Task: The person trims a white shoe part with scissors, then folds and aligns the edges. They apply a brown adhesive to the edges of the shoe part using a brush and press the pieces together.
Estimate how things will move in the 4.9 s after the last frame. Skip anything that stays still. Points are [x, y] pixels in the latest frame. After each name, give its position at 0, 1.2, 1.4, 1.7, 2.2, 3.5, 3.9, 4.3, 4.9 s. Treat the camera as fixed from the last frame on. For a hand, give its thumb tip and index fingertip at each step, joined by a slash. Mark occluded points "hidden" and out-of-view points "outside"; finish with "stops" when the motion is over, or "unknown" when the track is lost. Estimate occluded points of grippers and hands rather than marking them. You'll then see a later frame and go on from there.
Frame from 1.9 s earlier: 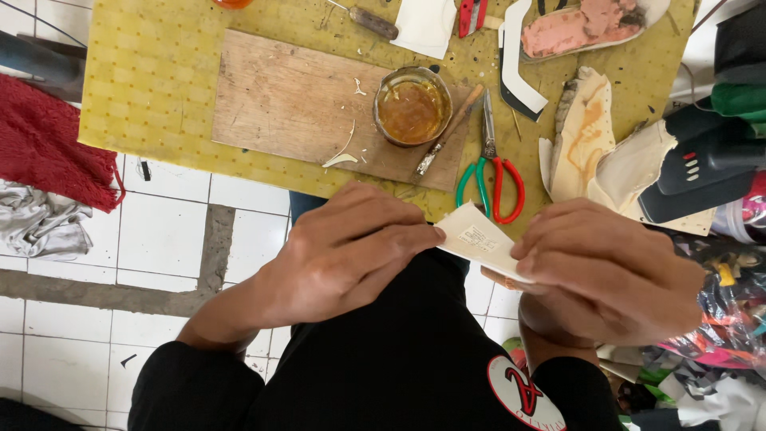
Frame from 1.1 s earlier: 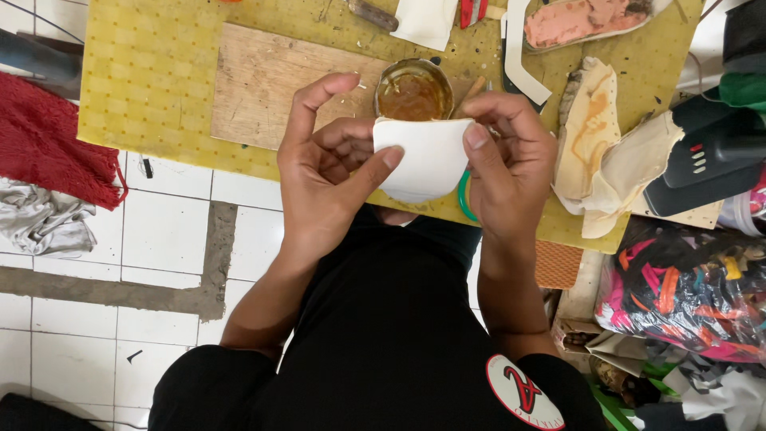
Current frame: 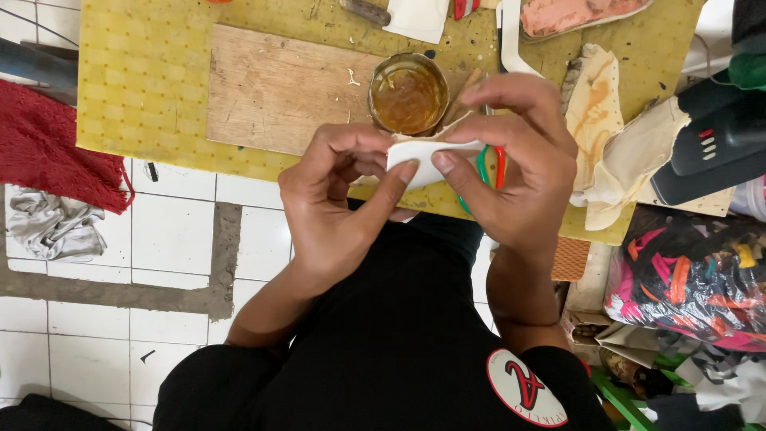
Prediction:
white leather tongue piece: [431, 162] [430, 195] [430, 196] [434, 200] [435, 201] [463, 201] [444, 200] [437, 198] [439, 195]
white shoe toe piece with cream lining: [405, 211] [436, 174] [439, 176] [441, 180] [439, 176] [440, 167] [418, 152] stops
left hand: [413, 171]/[388, 148] [424, 193]/[426, 191] [425, 196]/[428, 190] [426, 197]/[430, 195] [428, 200]/[430, 197] [433, 201]/[435, 195] [437, 198]/[434, 183] [423, 189]/[427, 193] [426, 188]/[435, 196]
right hand: [437, 144]/[447, 134] [436, 185]/[448, 181] [434, 187]/[443, 182] [450, 190]/[440, 186] [447, 203]/[452, 188] [490, 220]/[455, 175] [457, 185]/[455, 187] [452, 188]/[446, 194] [461, 181]/[449, 188]

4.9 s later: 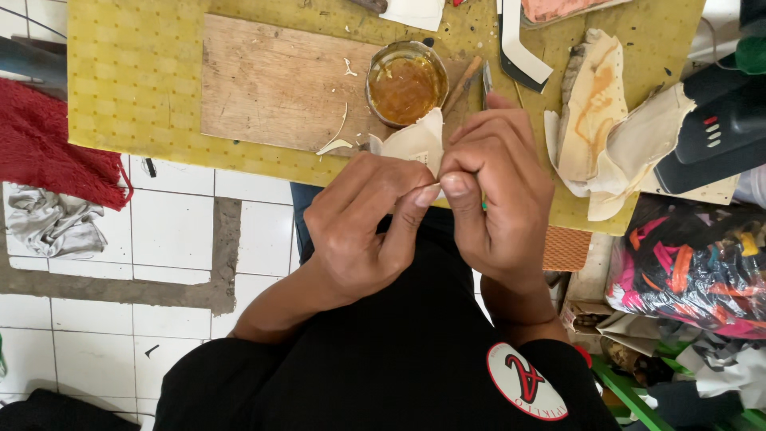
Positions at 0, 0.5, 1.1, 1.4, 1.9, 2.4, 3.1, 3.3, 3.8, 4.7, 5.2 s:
white leather tongue piece: [436, 188] [433, 184] [434, 186] [452, 188] [438, 181] [382, 183] [301, 15] [308, 11] stops
white shoe toe piece with cream lining: [412, 146] [408, 154] [404, 160] [405, 161] [429, 151] [376, 143] [297, 99] [303, 89] [298, 84] stops
left hand: [422, 181]/[432, 189] [438, 196]/[402, 154] [436, 197]/[401, 158] [433, 197]/[396, 154] [407, 180]/[413, 157] [341, 167]/[325, 137] outside outside outside outside outside
right hand: [458, 174]/[447, 181] [446, 166]/[442, 175] [441, 162]/[437, 175] [486, 165]/[431, 154] [473, 152]/[471, 120] [407, 163]/[407, 139] [453, 139]/[462, 117] [455, 154]/[469, 140] [469, 161]/[470, 153] [463, 158]/[459, 155] [415, 144]/[439, 109]

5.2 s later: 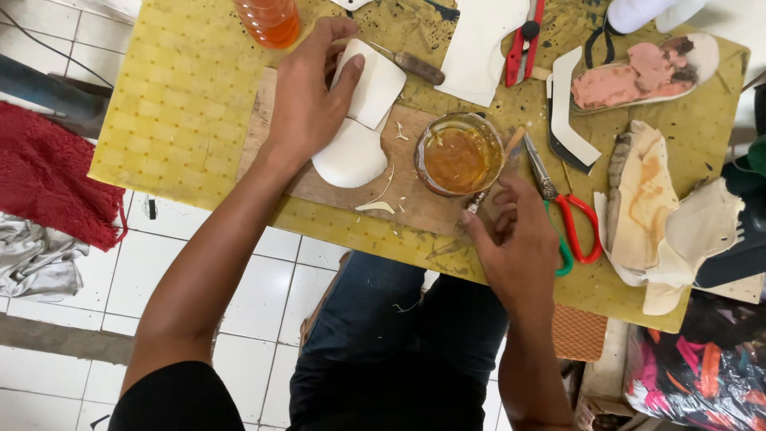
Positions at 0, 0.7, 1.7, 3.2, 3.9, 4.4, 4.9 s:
wooden-handled glue brush: [496, 170] [531, 180] [405, 285] outside [588, 201] [575, 120] [561, 124]
clear plastic bottle of amber adhesive: [266, 17] [266, 17] [266, 17] [319, 83] [370, 199] [320, 163] [301, 139]
red bottle cap: hidden hidden hidden [398, 14] [505, 172] [523, 104] [512, 112]
thin white leather trimming: [377, 206] [383, 190] [305, 256] hidden hidden hidden hidden
left hand: [357, 57]/[355, 32] [453, 167]/[447, 153] [374, 276]/[372, 268] [422, 98]/[281, 48] [470, 244]/[485, 167] [431, 194]/[447, 133] [426, 126]/[454, 127]
right hand: [466, 216]/[497, 184] [505, 208]/[524, 215] [427, 298]/[411, 280] [370, 45]/[447, 46] [545, 180]/[548, 151] [554, 109]/[561, 77] [550, 117]/[555, 86]

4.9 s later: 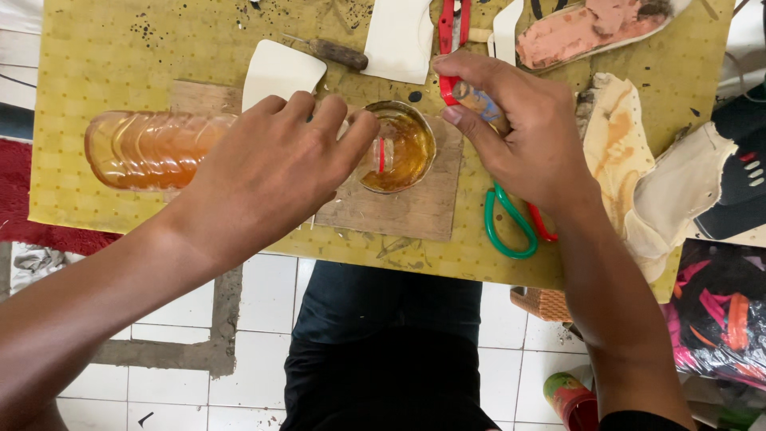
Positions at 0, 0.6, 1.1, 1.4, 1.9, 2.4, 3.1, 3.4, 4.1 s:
wooden-handled glue brush: [479, 103] [470, 118] [468, 118] [468, 119] [466, 118] [466, 119] [464, 120] [467, 120] [489, 145]
clear plastic bottle of amber adhesive: [233, 151] [230, 141] [226, 139] [227, 138] [225, 138] [224, 138] [222, 138] [228, 142] [257, 155]
red bottle cap: [449, 87] [450, 89] [452, 90] [451, 91] [450, 91] [450, 92] [446, 93] [446, 93] [426, 140]
left hand: [314, 133]/[345, 129] [320, 127]/[347, 141] [323, 126]/[345, 142] [323, 125]/[344, 144] [321, 126]/[344, 143] [326, 125]/[344, 145] [326, 127]/[342, 144] [353, 132]/[343, 143] [336, 187]/[353, 128]
right hand: [446, 104]/[440, 68] [446, 109]/[438, 71] [452, 110]/[440, 74] [445, 110]/[440, 77] [450, 111]/[438, 76] [443, 110]/[437, 78] [446, 113]/[437, 78] [443, 115]/[436, 77] [416, 162]/[426, 121]

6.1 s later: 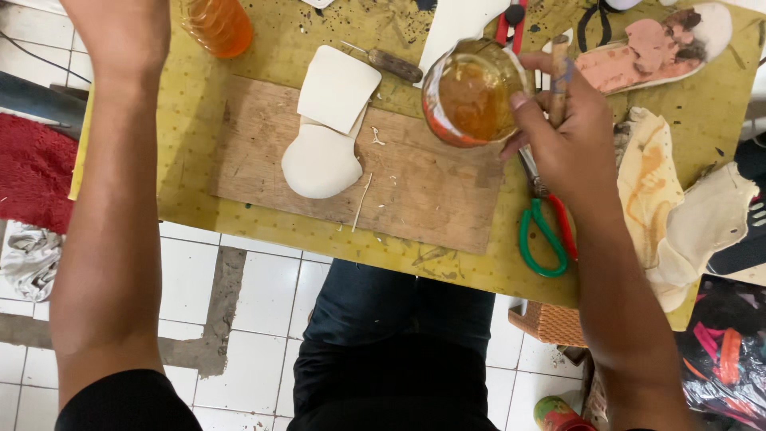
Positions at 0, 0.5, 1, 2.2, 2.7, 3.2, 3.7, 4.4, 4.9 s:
white leather tongue piece: [337, 89] [337, 89] [337, 89] [337, 89] [337, 89] [337, 89] [301, 78] [312, 187] [302, 168]
white shoe toe piece with cream lining: [322, 160] [322, 160] [322, 160] [322, 160] [322, 160] [322, 160] [322, 160] [322, 160] [326, 139]
wooden-handled glue brush: [559, 81] [515, 18] [370, 71] [496, 316] [558, 336] [555, 335] [495, 283] [359, 69] [360, 79]
clear plastic bottle of amber adhesive: hidden hidden [156, 28] [174, 30] stops
round metal glue tin: [475, 93] [448, 25] [452, 30] stops
right hand: [517, 94]/[513, 65] [489, 12]/[474, 5] [376, 105]/[364, 41] [483, 305]/[499, 327] [539, 319]/[527, 322] [522, 317]/[533, 332] [461, 280]/[468, 266] [369, 111]/[362, 76] [368, 103]/[364, 86]

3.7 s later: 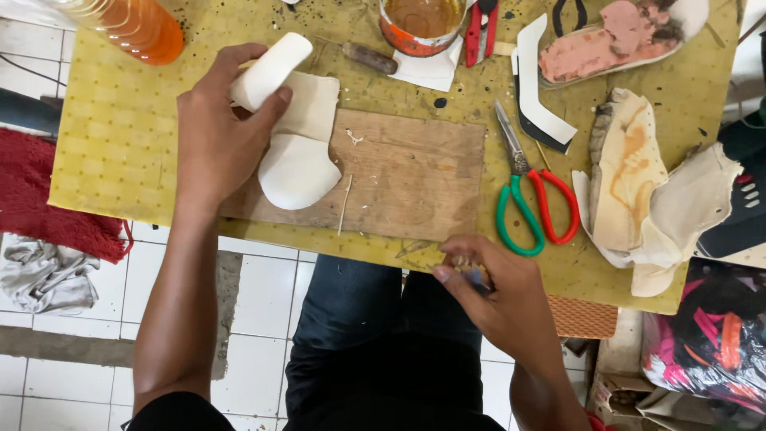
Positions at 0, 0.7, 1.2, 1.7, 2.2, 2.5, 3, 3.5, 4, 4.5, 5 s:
white leather tongue piece: [270, 72] [285, 182] [275, 163] [283, 163] [281, 174] [369, 115] [419, 187] [403, 221] [392, 238] [403, 240] [408, 240]
white shoe toe piece with cream lining: [298, 153] [298, 153] [296, 132] [296, 140] [296, 140] [293, 155] [323, 209] [329, 234] [325, 269] stops
wooden-handled glue brush: [473, 272] [327, 60] [328, 70] [361, 54] [359, 94] [449, 87] [511, 183] [469, 173] [453, 187] [463, 203] [469, 206]
left hand: [285, 96]/[269, 55] [235, 195]/[260, 164] [230, 180]/[251, 156] [241, 178]/[260, 154] [232, 189]/[255, 178] [330, 186]/[266, 136] [339, 244]/[304, 182] [346, 265]/[343, 195] [343, 296]/[359, 199] [354, 280]/[362, 197] [366, 265]/[369, 197]
right hand: [439, 271]/[446, 256] [340, 102]/[330, 68] [339, 95]/[333, 78] [368, 87]/[375, 80] [319, 147]/[312, 110] [397, 126]/[395, 127] [446, 200]/[442, 184] [415, 208]/[413, 173] [401, 215]/[402, 185] [397, 237]/[414, 195] [397, 227]/[417, 200]

